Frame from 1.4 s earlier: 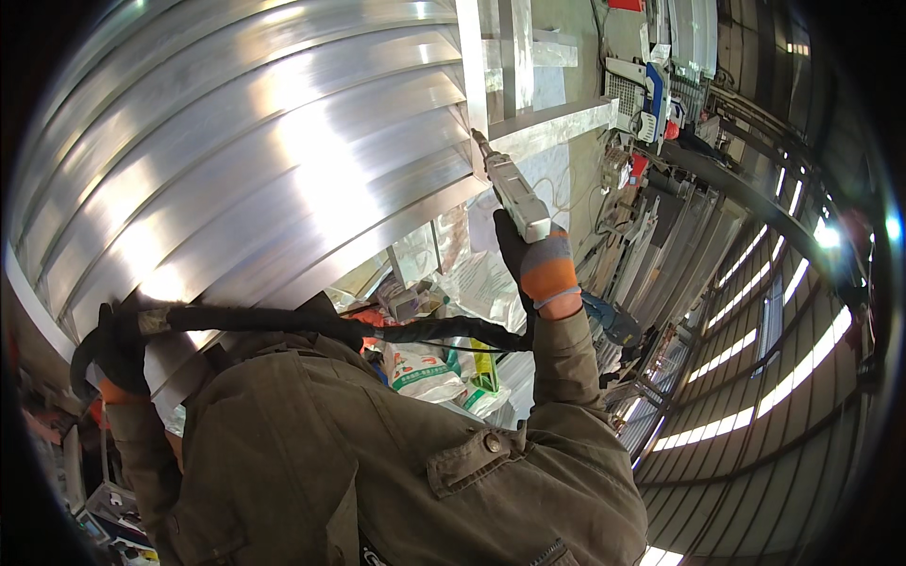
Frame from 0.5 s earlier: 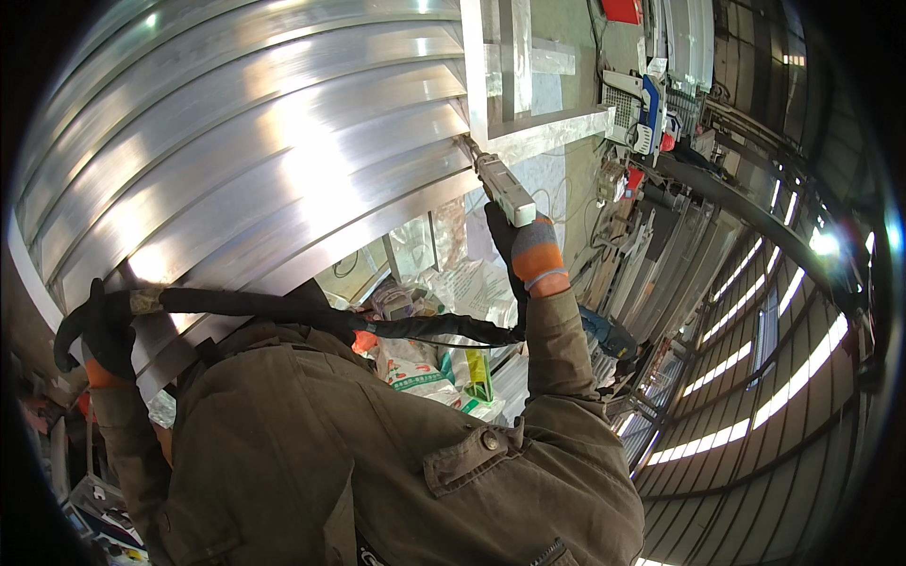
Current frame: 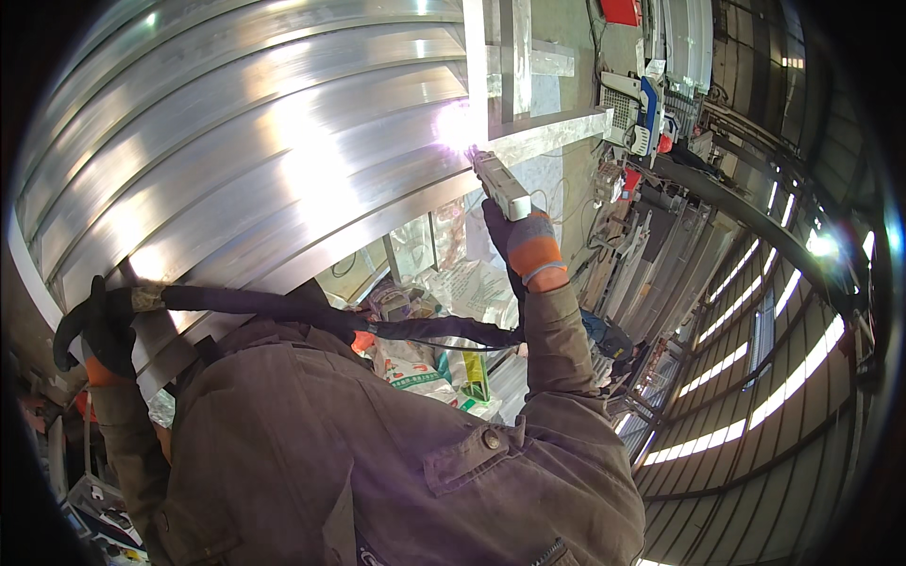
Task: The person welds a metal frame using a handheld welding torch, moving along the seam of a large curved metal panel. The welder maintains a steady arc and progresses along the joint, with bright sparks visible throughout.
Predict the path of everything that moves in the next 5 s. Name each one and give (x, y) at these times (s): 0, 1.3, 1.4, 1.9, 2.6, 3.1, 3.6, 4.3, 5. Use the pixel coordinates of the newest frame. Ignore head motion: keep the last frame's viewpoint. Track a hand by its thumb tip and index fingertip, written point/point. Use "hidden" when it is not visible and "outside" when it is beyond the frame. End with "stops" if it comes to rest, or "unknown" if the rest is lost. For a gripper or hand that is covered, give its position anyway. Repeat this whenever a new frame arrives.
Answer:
silver handheld welding torch: (500, 184) (503, 192) (504, 192) (506, 200) (508, 206) (528, 166) (528, 187) (508, 184) (505, 181)
right hand: (486, 205)/(502, 200) (488, 215)/(506, 208) (488, 216)/(507, 209) (491, 221)/(510, 213) (493, 227)/(512, 222) (507, 194)/(513, 180) (510, 212)/(514, 201) (497, 209)/(504, 199) (492, 203)/(507, 196)

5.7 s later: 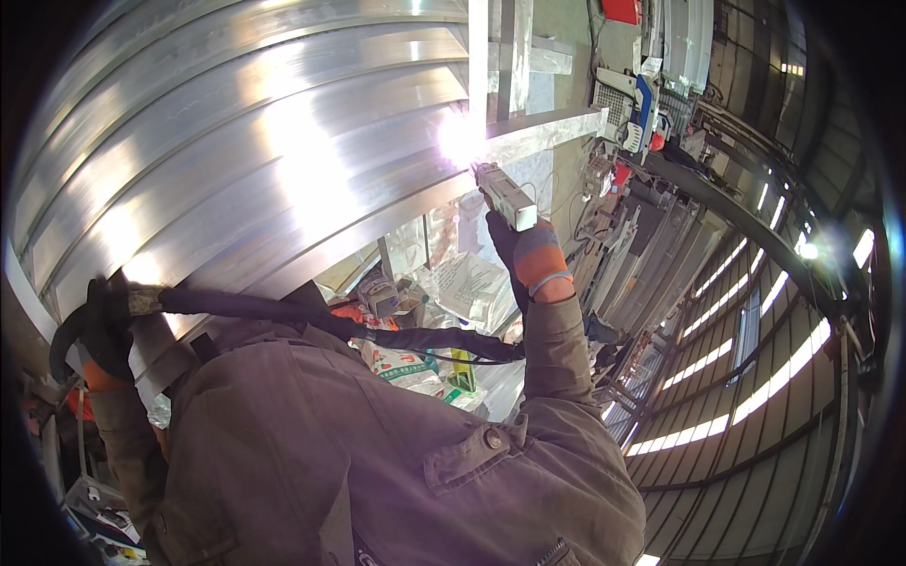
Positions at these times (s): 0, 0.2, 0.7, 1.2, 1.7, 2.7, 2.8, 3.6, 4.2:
silver handheld welding torch: (504, 195) (505, 198) (507, 204) (512, 207) (525, 126) (510, 109) stops
left hand: (96, 291)/(112, 275) (94, 289)/(107, 272) (93, 287)/(110, 273) (96, 287)/(111, 275) (99, 283)/(118, 311) (101, 289)/(125, 307) stops
right hand: (490, 215)/(503, 209) (490, 220)/(505, 212) (492, 225)/(506, 220) (495, 229)/(505, 222) (504, 155)/(513, 141) (492, 131)/(503, 138) (491, 130)/(502, 137) (489, 119)/(503, 125) (490, 131)/(503, 132)

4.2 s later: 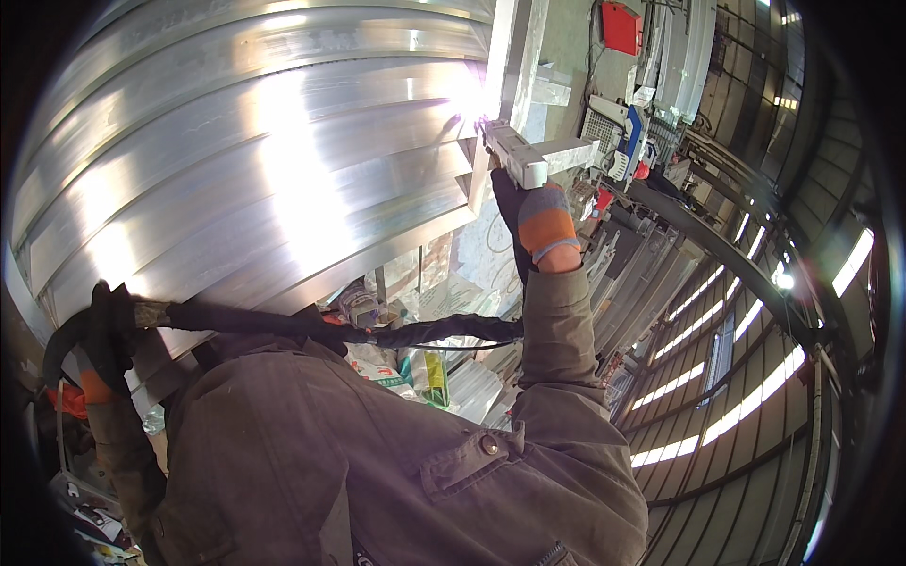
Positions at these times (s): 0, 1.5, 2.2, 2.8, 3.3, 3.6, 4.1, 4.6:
silver handheld welding torch: (514, 153) (518, 175) (522, 153) (519, 147) (520, 150) (521, 155) (524, 162) (524, 168)
right hand: (493, 173)/(504, 173) (497, 194)/(509, 187) (498, 171)/(509, 166) (497, 167)/(506, 161) (499, 170)/(508, 167) (498, 175)/(511, 172) (501, 186)/(511, 184) (502, 187)/(510, 189)

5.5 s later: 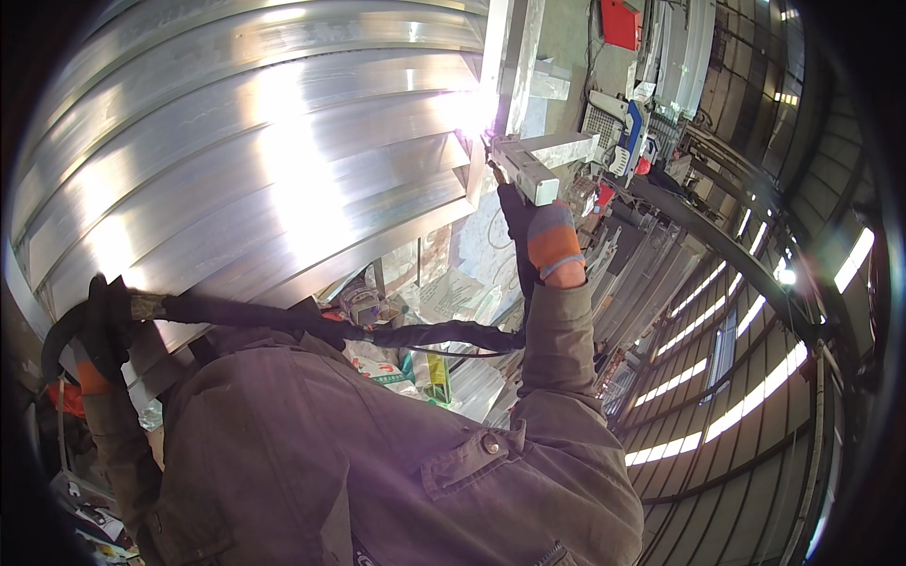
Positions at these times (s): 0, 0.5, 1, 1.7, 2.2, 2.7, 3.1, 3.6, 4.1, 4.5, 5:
left hand: (99, 279)/(122, 299) (96, 283)/(116, 310) (95, 282)/(112, 320) (96, 282)/(113, 313) (94, 280)/(112, 316) (94, 279)/(115, 305) (90, 281)/(114, 303) (92, 296)/(106, 300) stops

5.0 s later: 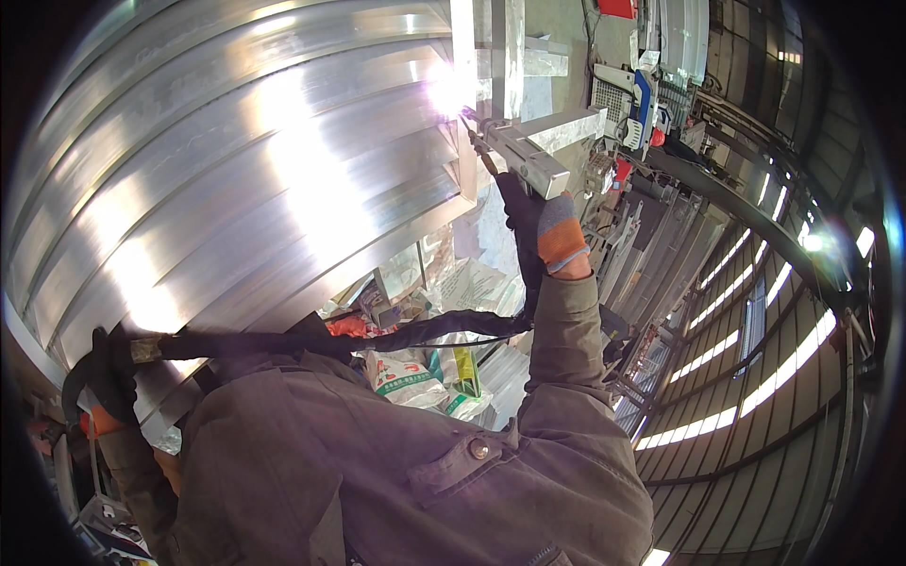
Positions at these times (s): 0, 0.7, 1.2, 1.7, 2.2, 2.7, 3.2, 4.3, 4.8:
silver handheld welding torch: (527, 160) (526, 162) (528, 166) (535, 175) (518, 183) (510, 174) (508, 172) (514, 193) (502, 184)
right hand: (499, 177)/(500, 182) (501, 180)/(500, 184) (500, 185)/(502, 189) (508, 198)/(509, 194) (500, 209)/(499, 200) (488, 200)/(491, 195) (484, 193)/(494, 198) (495, 217)/(500, 206) (483, 207)/(497, 200)

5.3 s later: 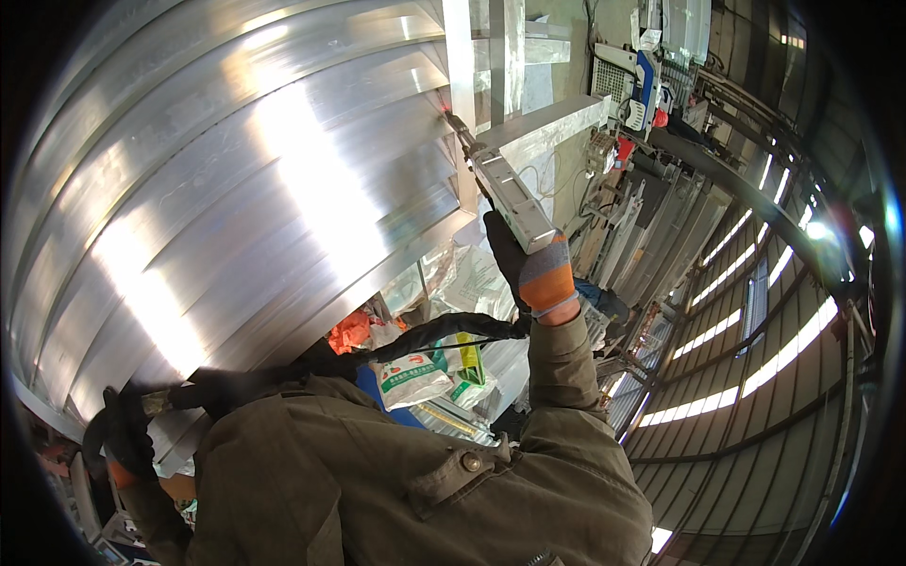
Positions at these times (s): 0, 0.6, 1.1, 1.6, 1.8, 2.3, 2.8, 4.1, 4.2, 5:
left hand: (110, 379)/(132, 379) (113, 388)/(134, 387) (113, 402)/(133, 393) (110, 395)/(135, 394) (110, 393)/(135, 394) (111, 393)/(136, 398) (112, 394)/(137, 406) stops

